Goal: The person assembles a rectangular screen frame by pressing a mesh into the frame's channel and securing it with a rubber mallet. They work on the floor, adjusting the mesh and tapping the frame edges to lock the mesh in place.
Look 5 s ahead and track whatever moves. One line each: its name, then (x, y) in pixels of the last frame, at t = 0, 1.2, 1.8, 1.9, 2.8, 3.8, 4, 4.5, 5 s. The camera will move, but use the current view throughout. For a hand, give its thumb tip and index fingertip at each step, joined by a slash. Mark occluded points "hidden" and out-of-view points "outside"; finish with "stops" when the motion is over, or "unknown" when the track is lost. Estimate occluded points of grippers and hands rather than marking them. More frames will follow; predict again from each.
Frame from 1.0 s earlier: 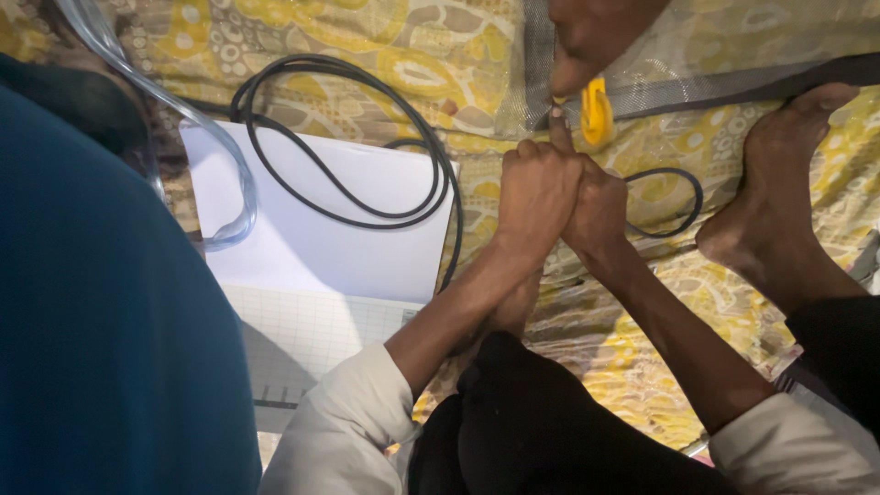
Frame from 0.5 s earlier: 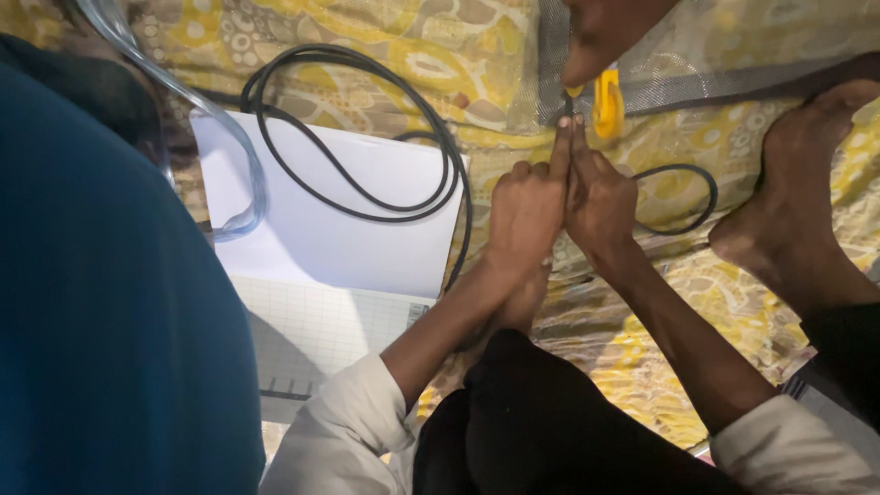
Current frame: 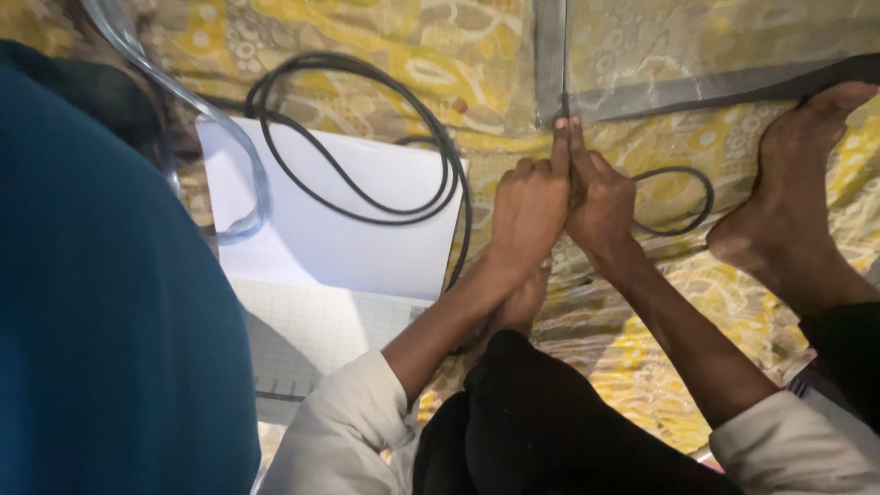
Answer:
black rubber spline cord: (458, 182) (459, 182) (458, 185) (459, 184) (461, 187) (578, 216) (516, 174) (444, 129) (547, 152)
dark rectangular screen frame with mesh: (708, 48) (708, 48) (708, 48) (708, 48) (708, 48) (708, 48) (708, 48) outside outside
left hand: (555, 185)/(554, 124) (557, 187)/(557, 128) (560, 186)/(556, 130) (557, 184)/(557, 129) (557, 183)/(554, 126) (579, 240)/(612, 201) (452, 182)/(506, 166) (401, 88)/(368, 51) (598, 177)/(565, 160)
right hand: (560, 172)/(573, 120) (565, 160)/(569, 115) (567, 158)/(570, 116) (567, 160)/(571, 114) (564, 154)/(566, 107) (736, 340)/(697, 285) (863, 176)/(834, 137) outside outside

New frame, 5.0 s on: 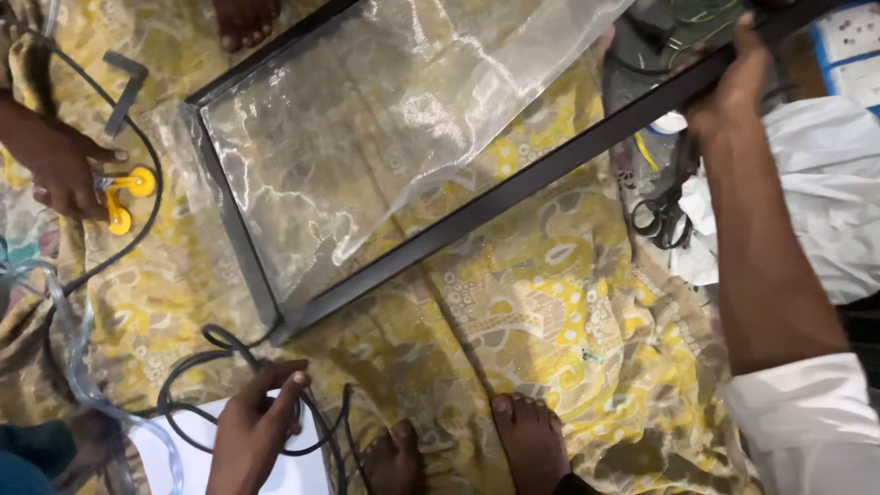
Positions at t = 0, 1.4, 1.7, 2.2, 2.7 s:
black rubber spline cord: (254, 378) (236, 424) (241, 419) (214, 410) (229, 383)
dark rectangular screen frame with mesh: (433, 117) (352, 171) (360, 171) (333, 153) (368, 150)
left hand: (300, 377)/(302, 367) (299, 388)/(306, 365) (283, 378)/(303, 349) (227, 356)/(270, 335) (211, 305)/(231, 309)
right hand: (748, 20)/(718, 39) (504, 397)/(519, 405) (516, 385)/(530, 397) (503, 358)/(517, 366) (519, 363)/(535, 373)

